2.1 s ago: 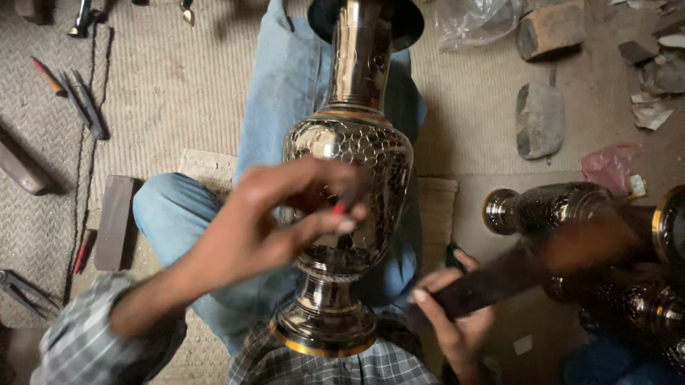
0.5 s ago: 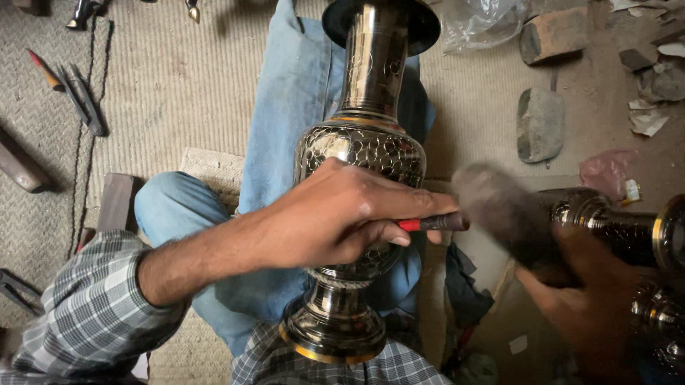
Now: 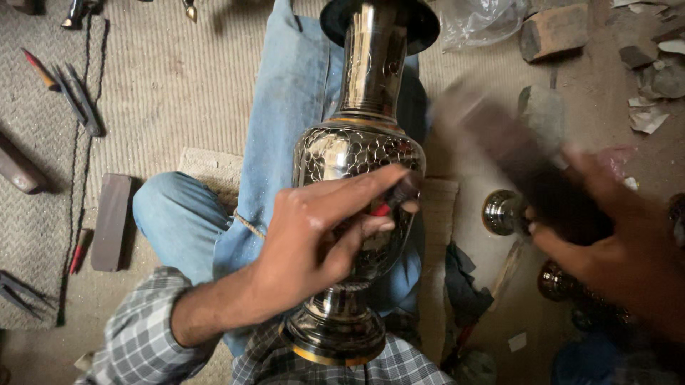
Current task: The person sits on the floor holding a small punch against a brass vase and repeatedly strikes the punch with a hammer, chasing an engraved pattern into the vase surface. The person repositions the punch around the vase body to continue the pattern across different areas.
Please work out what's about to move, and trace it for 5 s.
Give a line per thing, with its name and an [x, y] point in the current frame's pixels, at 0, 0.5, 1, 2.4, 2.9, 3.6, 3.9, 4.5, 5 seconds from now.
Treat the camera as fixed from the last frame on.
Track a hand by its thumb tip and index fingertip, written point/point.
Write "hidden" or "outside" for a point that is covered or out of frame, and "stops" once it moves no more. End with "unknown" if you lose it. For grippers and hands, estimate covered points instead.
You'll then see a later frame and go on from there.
small metal punch with red band: [396, 197] [347, 199] [342, 203] [439, 237] [438, 270] [401, 216] [391, 215] [343, 214] [318, 224]
dark wooden mallet stick: [524, 171] [479, 106] [455, 159] [557, 237] [508, 281] [626, 195] [590, 141] [488, 118] [467, 102]
left hand: [372, 219]/[401, 164] [356, 218]/[341, 175] [358, 221]/[332, 184] [397, 241]/[461, 224] [383, 259]/[473, 266] [375, 229]/[415, 192] [374, 231]/[396, 184] [357, 229]/[345, 187] [348, 240]/[312, 215]
right hand: [532, 236]/[543, 174] [547, 201]/[524, 94] [528, 202]/[478, 130] [500, 281]/[525, 254] [501, 287]/[528, 278] [542, 258]/[554, 240] [538, 239]/[549, 201] [545, 199]/[527, 98] [557, 198]/[515, 106]

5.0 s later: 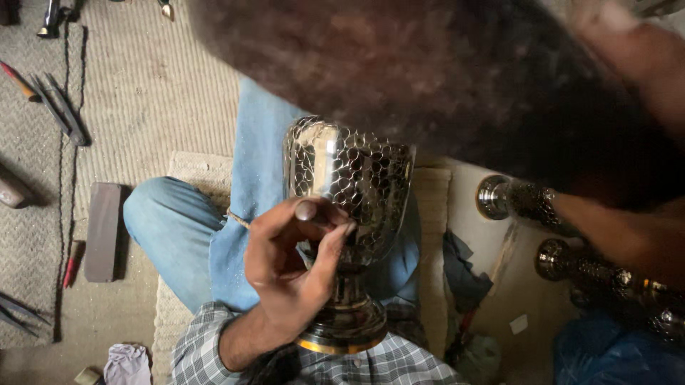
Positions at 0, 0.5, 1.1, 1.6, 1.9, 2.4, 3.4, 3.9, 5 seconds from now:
small metal punch with red band: [310, 214] [386, 200] [409, 207] [431, 248] [425, 257] [400, 214] [322, 222] [384, 207] [432, 250]
dark wooden mallet stick: [449, 86] [483, 144] [496, 194] [574, 241] [491, 251] [554, 150] [422, 159] [615, 130] [570, 252]
left hand: [342, 229]/[304, 206] [376, 221]/[379, 173] [386, 224]/[422, 187] [381, 245]/[445, 243] [377, 253]/[452, 248] [366, 226]/[402, 197] [344, 229]/[323, 208] [374, 228]/[386, 186] [389, 245]/[448, 235]
right hand: [543, 174]/[496, 86] [555, 195]/[558, 131] [516, 241]/[534, 194] [480, 265]/[510, 249] [477, 260]/[500, 247] [511, 234]/[514, 205] [526, 218]/[464, 151] [553, 198]/[568, 162] [503, 263]/[520, 256]

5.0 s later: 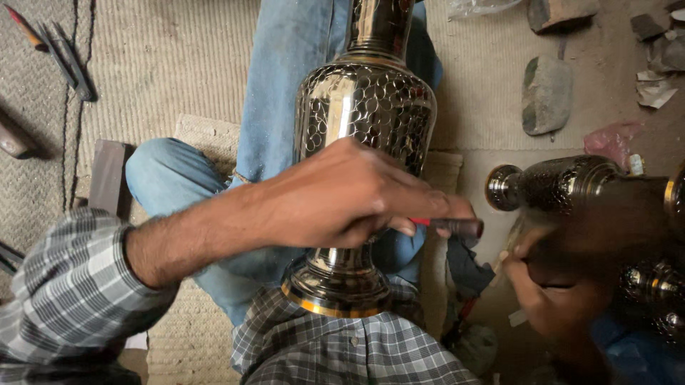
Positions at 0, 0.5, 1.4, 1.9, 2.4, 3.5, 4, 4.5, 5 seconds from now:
small metal punch with red band: [449, 225] [441, 256] [384, 194] hidden hidden [430, 209] [442, 244] [432, 260] [428, 228]
dark wooden mallet stick: [589, 244] [552, 290] [496, 145] [430, 152] [432, 164] [524, 213] [574, 271] [495, 265] [537, 211]
left hand: [403, 217]/[468, 208] [388, 239]/[445, 247] [370, 209]/[380, 173] [350, 208]/[339, 202] [349, 217]/[319, 199] [399, 202]/[442, 190] [394, 231]/[451, 234] [396, 237]/[458, 261] [361, 207]/[424, 213]
right hand: [515, 252]/[534, 245] [485, 257]/[493, 259] [549, 207]/[556, 143] [556, 196]/[470, 132] [558, 206]/[502, 121] [533, 249]/[558, 221] [489, 250]/[507, 247] [490, 272]/[498, 244] [509, 242]/[534, 221]

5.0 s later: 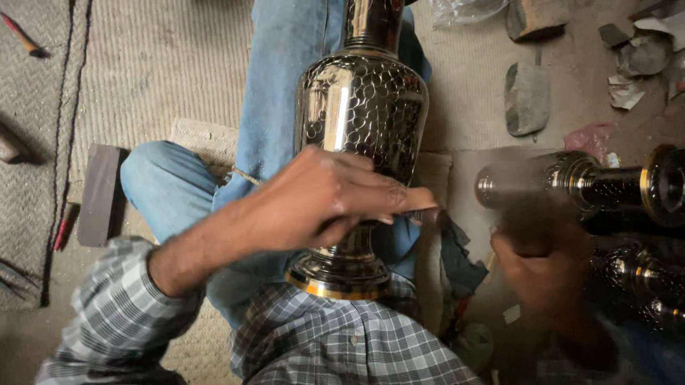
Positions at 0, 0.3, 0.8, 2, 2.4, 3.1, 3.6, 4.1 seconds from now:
small metal punch with red band: [422, 215] [390, 200] hidden [280, 200] [360, 169] [347, 185] hidden hidden
dark wooden mallet stick: [522, 201] [615, 151] [434, 189] [398, 179] [482, 152] [439, 152] [431, 169] [417, 180]
left hand: [357, 198]/[417, 200] [356, 207]/[394, 182] [334, 214]/[342, 197] [315, 207]/[295, 184] [359, 187]/[358, 150] [360, 188]/[374, 163] [340, 201]/[316, 177] [336, 206]/[305, 170]
right hand: [497, 233]/[519, 210] [521, 223]/[535, 208] [548, 212]/[484, 159] [422, 211]/[436, 153] [407, 225]/[436, 195] [518, 222]/[515, 175] [529, 203]/[477, 145] [532, 212]/[471, 158]

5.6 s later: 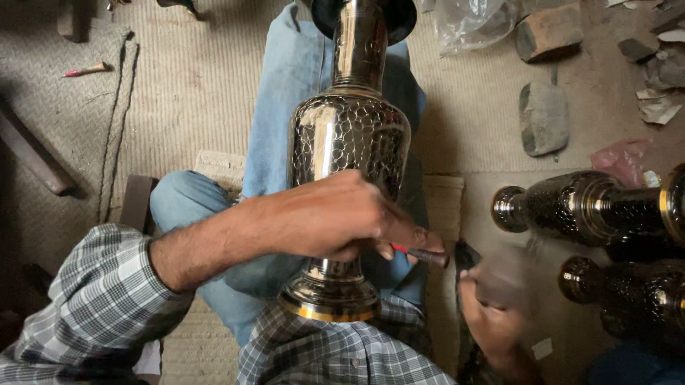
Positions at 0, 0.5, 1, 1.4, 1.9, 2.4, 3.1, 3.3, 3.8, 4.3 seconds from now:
small metal punch with red band: [421, 253] [413, 274] [408, 281] [388, 210] [344, 211] [365, 225] [411, 246] [377, 214] [374, 230] hidden
dark wooden mallet stick: [503, 278] [510, 322] [507, 327] [507, 274] [457, 212] [459, 226] [493, 260] [487, 229] [494, 220] [427, 217]
left hand: [374, 242]/[435, 250] [385, 267]/[444, 281] [384, 276]/[437, 289] [381, 221]/[404, 188] [351, 220]/[346, 194] [352, 233]/[362, 212] [354, 223]/[407, 229] [369, 225]/[390, 200] [355, 238]/[374, 215] [337, 230]/[328, 204]
right hand: [468, 278]/[485, 274] [469, 287]/[479, 282] [471, 278]/[483, 280] [459, 272]/[492, 257] [506, 244]/[512, 214] [513, 260]/[518, 213] [499, 277]/[513, 245] [494, 260]/[525, 230] [514, 258]/[503, 230] [518, 259]/[470, 203]

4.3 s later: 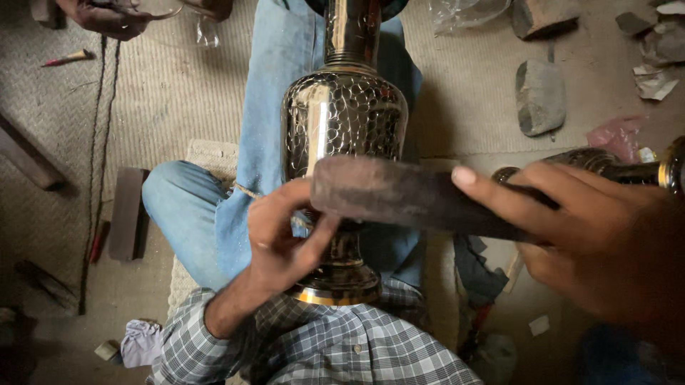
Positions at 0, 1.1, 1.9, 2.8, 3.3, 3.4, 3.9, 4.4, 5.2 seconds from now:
small metal punch with red band: hidden hidden hidden [397, 209] [423, 236] [423, 243] [430, 227] [381, 203] [336, 207]
dark wooden mallet stick: [428, 198] [425, 217] [431, 223] [488, 192] [488, 245] [546, 266] [481, 247] [502, 204] [457, 219]
left hand: [334, 215]/[323, 186] [328, 236]/[311, 210] [340, 251]/[317, 206] [368, 221]/[385, 205] [370, 218]/[428, 222] [379, 230]/[439, 231] [390, 230]/[429, 226] [360, 219]/[379, 193] [349, 214]/[335, 203]
right hand: [525, 239]/[475, 181] [536, 247]/[466, 200] [539, 251]/[514, 200] [518, 259]/[517, 194] [460, 265]/[474, 255] [458, 266]/[473, 263] [441, 266]/[467, 257] [499, 238]/[542, 200] [555, 258]/[505, 200]

